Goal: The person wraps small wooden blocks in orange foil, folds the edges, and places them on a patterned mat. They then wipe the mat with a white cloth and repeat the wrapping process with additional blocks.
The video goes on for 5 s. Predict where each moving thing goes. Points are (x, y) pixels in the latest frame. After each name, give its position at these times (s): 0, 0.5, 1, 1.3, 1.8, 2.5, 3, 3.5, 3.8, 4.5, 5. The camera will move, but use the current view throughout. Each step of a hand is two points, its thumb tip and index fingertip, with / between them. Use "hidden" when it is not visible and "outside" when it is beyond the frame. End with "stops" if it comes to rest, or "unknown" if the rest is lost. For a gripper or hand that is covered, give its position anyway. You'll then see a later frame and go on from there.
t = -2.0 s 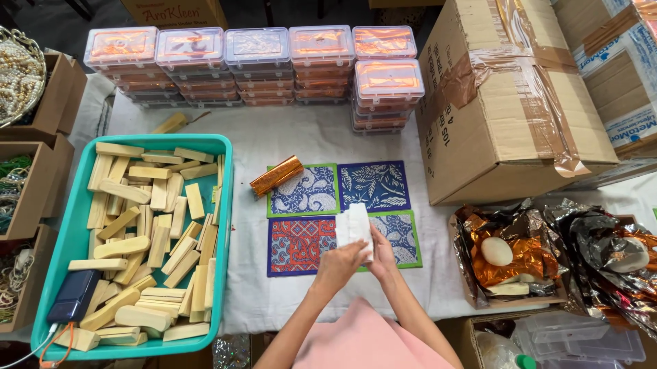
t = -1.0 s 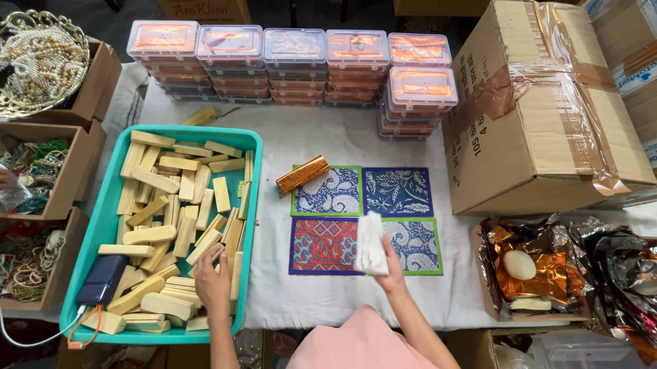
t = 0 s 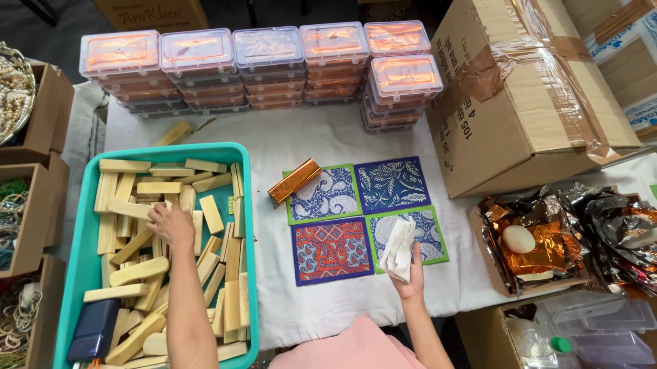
white cloth: (398, 249) (396, 246) (402, 248) (412, 249) (415, 250) (409, 245) (405, 245) (407, 245) (403, 246) (396, 248) (393, 250)
pale rounded wooden block: (187, 199) (194, 208) (194, 238) (214, 268) (203, 258) (195, 254) (222, 262) (191, 257) (207, 244) (135, 216) (157, 209)
pale rounded wooden block: (131, 209) (131, 209) (131, 209) (131, 209) (131, 209) (131, 209) (131, 209) (131, 209) (131, 209) (141, 210) (148, 211)
left hand: (191, 211)/(178, 207) (202, 218)/(181, 223) (194, 240)/(199, 233) (221, 270)/(202, 272) (211, 260)/(196, 265) (210, 250)/(205, 244) (232, 270)/(212, 265) (197, 263)/(178, 259) (216, 263)/(203, 255) (175, 221)/(148, 207) (158, 220)/(139, 203)
right hand: (418, 243)/(402, 235) (416, 241)/(399, 233) (422, 244)/(406, 235) (432, 245)/(415, 235) (436, 246)/(420, 237) (427, 239)/(410, 231) (423, 236)/(407, 230) (425, 237)/(410, 230) (422, 237)/(406, 230) (414, 241)/(399, 233) (410, 243)/(396, 237)

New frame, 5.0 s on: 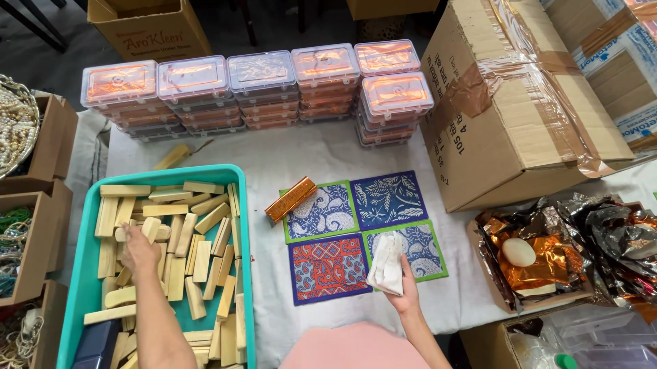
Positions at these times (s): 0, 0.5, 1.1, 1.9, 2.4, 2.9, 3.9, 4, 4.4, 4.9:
white cloth: (387, 263) (380, 264) (403, 266) (426, 260) (413, 261) (372, 254) (416, 250) (419, 250) (405, 251) (405, 245)
pale rounded wooden block: (150, 231) (161, 215) (346, 235) (359, 243) (359, 243) (359, 243) (362, 243) (361, 243) (399, 250) (400, 261)
pale rounded wooden block: (141, 234) (162, 220) (351, 242) (373, 250) stops
left hand: (152, 242)/(132, 226) (181, 216)/(159, 218) (346, 246)/(338, 230) (421, 268)/(416, 267) (406, 264)/(406, 262) (361, 249)/(363, 248) (358, 264)/(352, 245) (357, 263)/(351, 248) (390, 261)/(383, 247) (408, 286)/(399, 264)
right hand: (403, 257)/(389, 250) (397, 257)/(382, 250) (422, 260)/(407, 252) (438, 254)/(424, 249) (426, 256)/(402, 249) (412, 260)/(411, 243) (438, 246)/(422, 232) (440, 246)/(424, 232) (414, 238)/(392, 229) (421, 236)/(398, 235)

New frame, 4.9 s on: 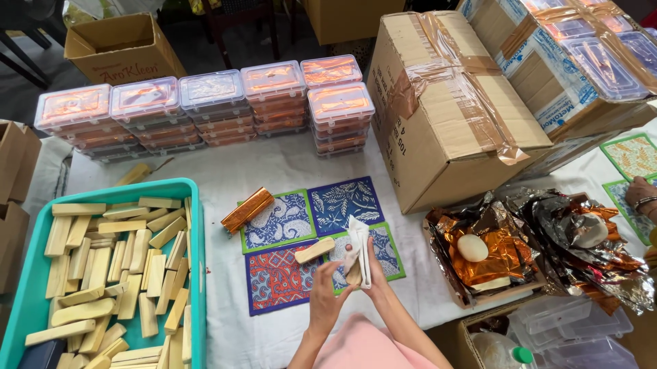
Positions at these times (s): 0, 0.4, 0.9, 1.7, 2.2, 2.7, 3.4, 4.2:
white cloth: (358, 249) (334, 255) (348, 259) (325, 257) (346, 249) (329, 256) (340, 247) (334, 260)
pale rounded wooden block: (355, 265) (329, 236) (333, 255) (312, 236) (335, 254) (324, 239) (325, 255) (330, 238)
left hand: (356, 287)/(344, 265) (333, 269)/(307, 244) (313, 252)/(317, 246) (332, 267)/(295, 245) (315, 258)/(318, 246) (341, 272)/(309, 244) (326, 262)/(313, 257) (329, 269)/(302, 249)
right hand: (373, 239)/(351, 239) (343, 241)/(329, 239) (354, 239)/(341, 238) (328, 245)/(318, 241) (353, 233)/(342, 234) (334, 243)/(326, 236) (351, 238)/(342, 235) (341, 245)/(328, 241)

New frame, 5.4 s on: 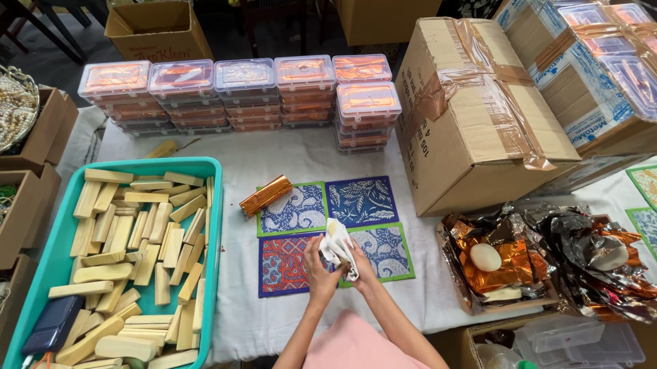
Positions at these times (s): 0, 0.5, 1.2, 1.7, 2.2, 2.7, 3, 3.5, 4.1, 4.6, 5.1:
white cloth: (339, 248) (359, 249) (349, 249) (357, 250) (365, 243) (341, 257) (348, 255) (363, 250) (357, 249) (365, 236) (354, 237)
pale rounded wooden block: (336, 242) (348, 248) (345, 231) (347, 250) (366, 265) (329, 238) (333, 244) (360, 262) (352, 228) (340, 243) (340, 243)
pale rounded wooden block: (327, 240) (327, 240) (327, 240) (327, 240) (327, 240) (327, 240) (327, 240) (327, 240) (333, 237) (295, 237) (359, 239)
left hand: (349, 267)/(321, 236) (343, 251)/(334, 232) (348, 262)/(324, 236) (340, 250)/(336, 238) (365, 280)/(366, 268) (345, 262)/(336, 242) (341, 258)/(320, 235) (361, 272)/(352, 255) (330, 253)/(323, 236) (296, 253)/(286, 244) (357, 266)/(357, 253)
right hand: (346, 242)/(340, 234) (364, 235)/(356, 238) (356, 237)/(344, 236) (364, 235)/(355, 237) (373, 236)/(362, 233) (346, 248)/(334, 244) (354, 243)/(343, 247) (376, 241)/(364, 237) (365, 241)/(360, 238) (376, 237)/(368, 237) (369, 236)/(354, 234)

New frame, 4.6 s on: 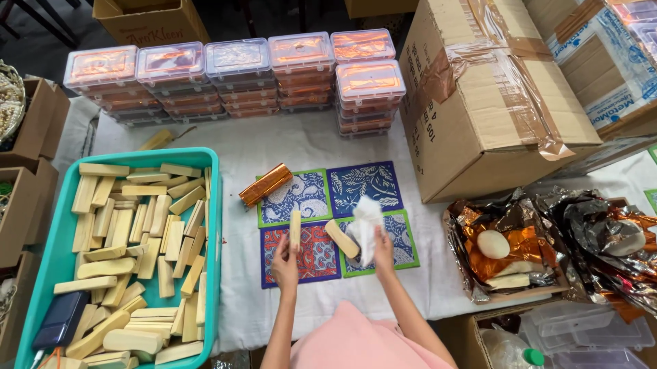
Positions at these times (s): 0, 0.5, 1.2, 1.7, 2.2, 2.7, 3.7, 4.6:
white cloth: (366, 225) (355, 227) (349, 235) (378, 224) (359, 237) (353, 237) (347, 232) (380, 221)
pale rounded wooden block: (295, 230) (360, 232) (342, 223) (373, 248) (358, 244) (338, 230) (340, 225) (369, 251)
left hand: (296, 244)/(287, 235) (359, 258)/(358, 245) (343, 241)/(316, 216) (359, 257)/(358, 246) (360, 257)/(333, 227) (337, 232)/(323, 215) (353, 254)/(317, 220) (359, 263)/(354, 261)
right hand: (378, 226)/(370, 226) (371, 225)/(356, 224) (356, 232)/(347, 230) (390, 225)/(377, 221) (365, 229)/(345, 227) (357, 232)/(348, 230) (356, 231)/(347, 232) (392, 219)/(378, 217)

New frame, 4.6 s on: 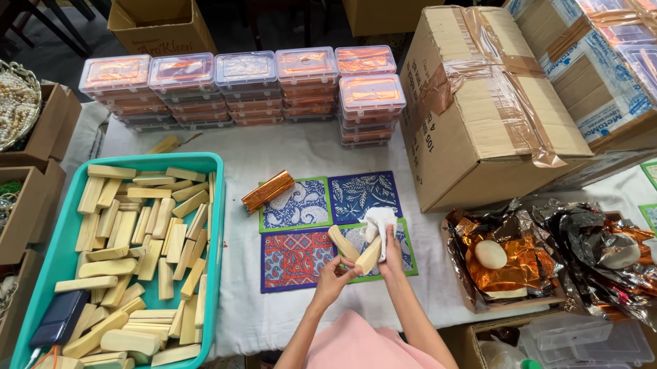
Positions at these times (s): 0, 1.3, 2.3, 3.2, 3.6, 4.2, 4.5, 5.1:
white cloth: (380, 228) (378, 234) (361, 237) (343, 248) (343, 258) (410, 218) (418, 221) (426, 221)
pale rounded wooden block: (369, 256) (368, 259) (343, 251) (338, 240) (331, 245) (309, 247) stops
left hand: (359, 269)/(353, 267) (357, 266)/(355, 252) (332, 248)/(327, 238) (351, 258)/(321, 236) (324, 246)/(324, 239) (297, 245)/(313, 242) (306, 244)/(315, 242) (304, 245)/(316, 241)
right hand: (392, 226)/(378, 224) (388, 233)/(377, 234) (371, 234)/(361, 234) (352, 246)/(343, 240) (349, 256)/(346, 243) (406, 239)/(417, 221) (424, 244)/(429, 221) (402, 240)/(415, 224)

